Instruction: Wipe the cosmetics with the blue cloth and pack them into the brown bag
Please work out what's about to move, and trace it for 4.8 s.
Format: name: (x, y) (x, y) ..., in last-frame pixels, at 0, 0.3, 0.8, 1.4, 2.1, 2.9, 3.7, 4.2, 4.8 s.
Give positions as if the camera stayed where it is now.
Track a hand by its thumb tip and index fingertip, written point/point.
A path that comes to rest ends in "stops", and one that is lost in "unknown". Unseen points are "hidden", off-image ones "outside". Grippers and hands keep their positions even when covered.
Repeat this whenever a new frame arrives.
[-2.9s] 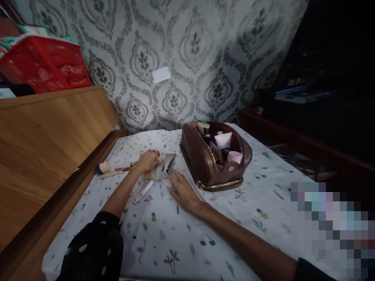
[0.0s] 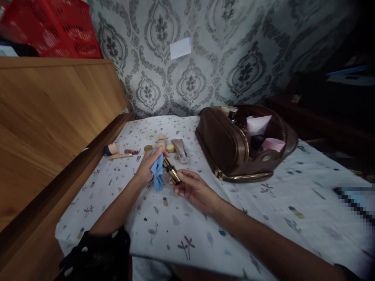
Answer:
blue cloth: (158, 172) (160, 171) (162, 171) (162, 171) (163, 171) (168, 173) (165, 172) (165, 171) (169, 179)
small bottle with black and gold cap: (172, 171) (176, 168) (176, 168) (178, 167) (178, 168) (176, 164) (175, 169) (178, 171) (174, 169)
left hand: (163, 147)/(167, 158) (170, 156)/(173, 156) (172, 155)/(169, 158) (172, 155)/(173, 156) (173, 155)/(173, 157) (179, 161)/(172, 165) (169, 151)/(167, 163) (176, 156)/(175, 159) (172, 154)/(180, 157)
right hand: (176, 173)/(174, 178) (182, 166)/(178, 171) (178, 173)/(177, 169) (184, 163)/(179, 171) (181, 165)/(177, 174) (179, 168)/(179, 176) (176, 171)/(176, 177) (180, 166)/(176, 174) (176, 177)/(176, 172)

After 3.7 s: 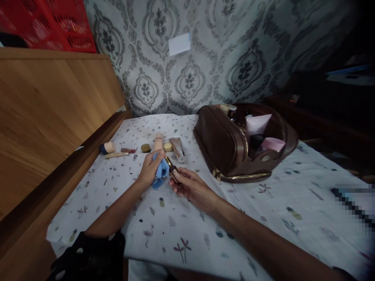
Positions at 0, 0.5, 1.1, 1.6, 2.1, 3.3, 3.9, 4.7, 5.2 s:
blue cloth: (161, 172) (162, 171) (165, 179) (169, 175) (177, 175) (221, 128) stops
small bottle with black and gold cap: (172, 169) (175, 171) (173, 168) (187, 169) (197, 168) outside hidden hidden hidden
left hand: (166, 151)/(164, 163) (173, 156)/(172, 158) (169, 153)/(177, 157) (176, 157)/(178, 159) (187, 146)/(181, 152) (234, 118)/(232, 120) (228, 118)/(230, 120) (230, 117)/(232, 121) (233, 115)/(234, 119)
right hand: (173, 171)/(173, 176) (177, 166)/(173, 174) (172, 177)/(172, 172) (178, 172)/(179, 163) (207, 175)/(205, 167) outside (232, 102)/(225, 99) unknown

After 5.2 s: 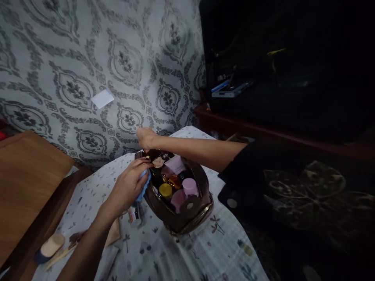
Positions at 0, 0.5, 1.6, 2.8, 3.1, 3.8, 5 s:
blue cloth: (144, 186) (124, 203) (120, 268) (78, 227) (78, 233) (77, 243) (112, 270)
dark pink lip gloss tube: (77, 237) (77, 237) (77, 237) hidden hidden (88, 240) (123, 260)
left hand: (148, 169)/(155, 167) (121, 180)/(126, 173) (122, 265)/(126, 254) (80, 230)/(75, 229) (82, 230)/(80, 233) (83, 236)/(80, 244) (115, 266)/(117, 260)
right hand: (137, 146)/(136, 145) (135, 151)/(136, 150) (112, 262)/(118, 263) (113, 260)/(129, 257) (121, 257)/(130, 258) (123, 256)/(131, 257) (116, 275)/(124, 255)

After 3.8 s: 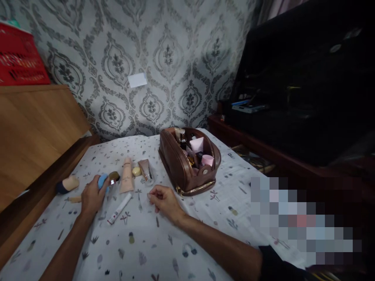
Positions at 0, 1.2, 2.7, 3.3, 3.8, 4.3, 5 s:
blue cloth: (103, 182) (135, 202) (145, 200) (131, 197) (145, 200) (130, 197) (129, 198)
dark pink lip gloss tube: (111, 183) (145, 198) (151, 198) (141, 198) (150, 197) (140, 198) (140, 199)
left hand: (108, 178)/(104, 184) (138, 200)/(139, 198) (143, 199)/(146, 197) (132, 197)/(133, 200) (143, 199)/(144, 198) (128, 198)/(131, 196) (130, 197)/(131, 198)
right hand: (146, 195)/(151, 199) (143, 203)/(145, 196) (148, 204)/(144, 188) (146, 203)/(146, 196) (148, 203)/(144, 190) (145, 201)/(145, 198) (146, 203)/(146, 198)

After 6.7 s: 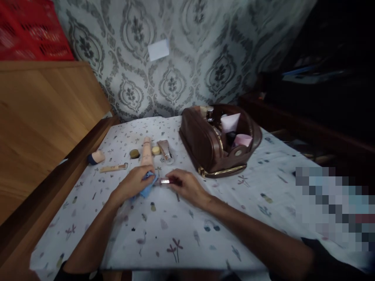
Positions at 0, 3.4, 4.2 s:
blue cloth: (149, 185) hidden (169, 152)
left hand: (155, 175)/(155, 178) (193, 121)/(208, 114) (167, 151)/(173, 144)
right hand: (168, 184)/(164, 180) (211, 89)/(219, 94) (220, 117)/(226, 126)

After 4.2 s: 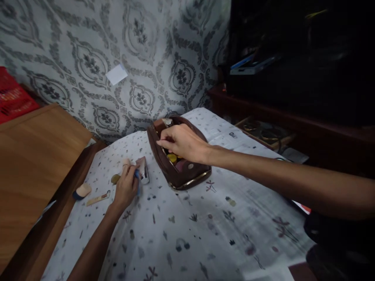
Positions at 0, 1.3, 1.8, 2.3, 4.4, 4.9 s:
blue cloth: (138, 176) (108, 206) (118, 212) (137, 203) (136, 201) (140, 202)
slim white tube: (118, 207) (118, 207) (125, 205) (142, 195) (146, 216) (145, 190)
left hand: (135, 176)/(141, 166) (106, 204)/(114, 196) (119, 212)/(123, 208) (142, 196)/(144, 195) (129, 184)/(138, 184) (132, 186)/(142, 184)
right hand: (159, 142)/(166, 149) (142, 209)/(142, 209) (145, 210)/(142, 212) (139, 197)/(139, 200) (131, 215)/(139, 210) (135, 207)/(144, 195)

